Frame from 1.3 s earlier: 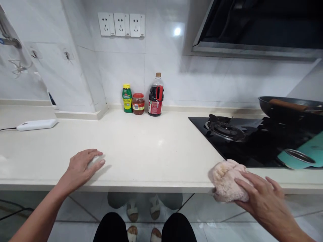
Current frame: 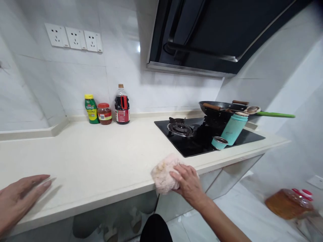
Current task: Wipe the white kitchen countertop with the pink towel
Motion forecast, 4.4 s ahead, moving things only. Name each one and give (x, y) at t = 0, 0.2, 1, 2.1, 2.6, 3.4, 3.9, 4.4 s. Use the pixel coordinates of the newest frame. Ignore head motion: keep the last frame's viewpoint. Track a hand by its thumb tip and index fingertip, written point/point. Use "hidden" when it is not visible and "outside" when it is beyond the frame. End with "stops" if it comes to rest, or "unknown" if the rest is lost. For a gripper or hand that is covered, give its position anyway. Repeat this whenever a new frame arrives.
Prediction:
pink towel: (167, 173) (189, 169) (134, 186) (174, 161) (164, 149) (126, 176) (160, 144) (102, 139)
right hand: (171, 184)/(171, 174) (192, 176)/(194, 167) (130, 205)/(122, 186) (178, 146)/(180, 145) (160, 157)/(161, 147) (133, 187)/(126, 177) (156, 152)/(159, 142) (96, 150)/(99, 141)

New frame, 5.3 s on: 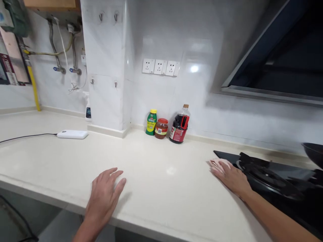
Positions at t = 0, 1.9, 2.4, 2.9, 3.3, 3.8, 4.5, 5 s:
pink towel: (220, 166) hidden (112, 177) (100, 204) (135, 219) outside (165, 225) outside
left hand: (122, 180)/(122, 174) (88, 166)/(87, 166) (80, 162)/(84, 164) (78, 161)/(82, 166) (83, 162)/(84, 168) (91, 165)/(87, 168) (149, 194)/(149, 186) (177, 203)/(176, 197)

